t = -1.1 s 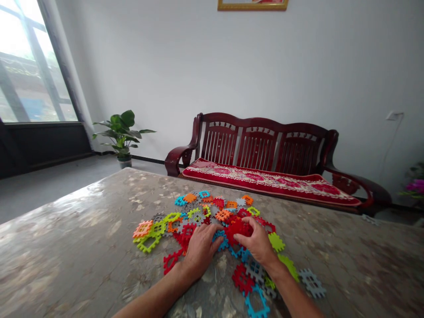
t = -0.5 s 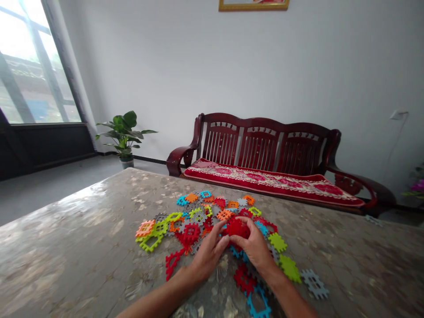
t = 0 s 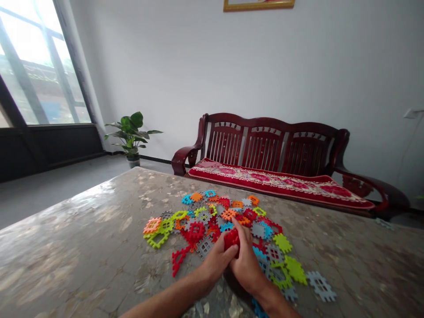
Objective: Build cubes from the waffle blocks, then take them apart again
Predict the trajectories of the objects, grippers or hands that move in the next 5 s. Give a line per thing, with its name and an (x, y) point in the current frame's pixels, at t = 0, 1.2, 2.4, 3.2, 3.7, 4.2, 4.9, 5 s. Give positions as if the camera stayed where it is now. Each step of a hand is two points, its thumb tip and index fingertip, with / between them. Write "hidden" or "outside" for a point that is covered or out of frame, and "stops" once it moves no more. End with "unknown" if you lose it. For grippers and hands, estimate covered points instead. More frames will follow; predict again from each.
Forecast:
stack of red waffle blocks: (231, 238) (202, 233) (221, 241) (228, 245) (227, 231) (232, 233) (230, 237) (222, 224)
red waffle block: (249, 279) (249, 279) (248, 277) (248, 240) (250, 230) (236, 228) hidden hidden
left hand: (239, 247)/(239, 239) (198, 235)/(201, 229) (219, 244)/(223, 231) (223, 251)/(231, 242) (231, 232)/(228, 216) (230, 229)/(229, 223) (235, 235)/(231, 225) (226, 222)/(222, 214)
right hand: (233, 250)/(234, 220) (235, 245)/(231, 234) (256, 282)/(246, 270) (249, 242)/(246, 237) (249, 230)/(246, 222) (239, 231)/(239, 217) unknown

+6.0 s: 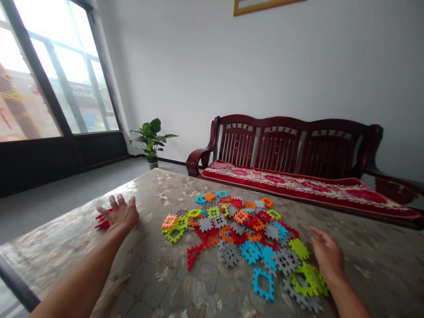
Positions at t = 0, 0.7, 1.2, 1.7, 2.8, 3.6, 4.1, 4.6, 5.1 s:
pile of multicolored waffle blocks: (241, 233) (241, 233) (246, 241) (254, 244) (253, 246) (251, 243) stops
left hand: (132, 207)/(132, 200) (190, 205)/(191, 203) (234, 236)/(233, 213) (251, 230)/(258, 215) (217, 267)/(229, 244) (210, 214)/(211, 206) (217, 189)/(214, 187) (225, 202)/(223, 199) (227, 205)/(232, 202)
right hand: (312, 237)/(310, 228) (293, 233)/(291, 226) (266, 239)/(270, 218) (267, 230)/(268, 214) (286, 234)/(281, 228) (283, 235)/(278, 229) stops

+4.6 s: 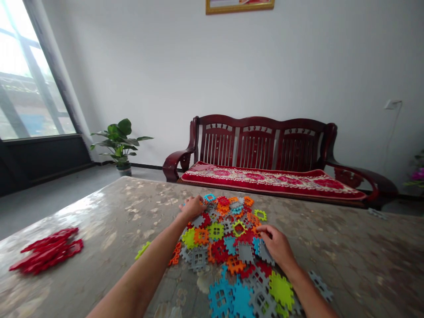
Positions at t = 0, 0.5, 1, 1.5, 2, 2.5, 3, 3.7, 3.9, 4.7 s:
pile of multicolored waffle blocks: (229, 246) (230, 248) (228, 245) (229, 246) (228, 245) (227, 247) (222, 245) (221, 243) (220, 243) (217, 242)
left hand: (206, 206)/(204, 203) (207, 209)/(212, 206) (249, 303)/(259, 269) (250, 303)/(257, 273) (237, 271)/(242, 260) (207, 225)/(211, 214) (251, 317)/(258, 277) (244, 290)/(251, 270) (240, 276)/(250, 262) (250, 293)/(263, 265)
right hand: (262, 232)/(257, 230) (262, 232)/(257, 230) (263, 232)/(257, 230) (262, 233)/(256, 230) (258, 234)/(254, 229) (255, 237)/(251, 228) (254, 238)/(249, 232) (249, 243)/(245, 237) (247, 240)/(245, 233) (263, 228)/(260, 224)

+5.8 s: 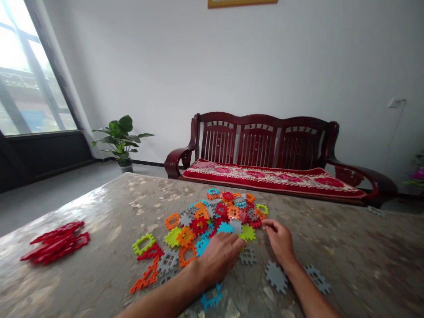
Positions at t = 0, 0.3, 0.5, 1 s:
left hand: (237, 252)/(241, 251) (208, 218)/(215, 210) (199, 210)/(204, 200) (203, 299)/(210, 242)
right hand: (267, 226)/(263, 223) (267, 227)/(262, 223) (267, 227)/(262, 223) (255, 236)/(245, 235)

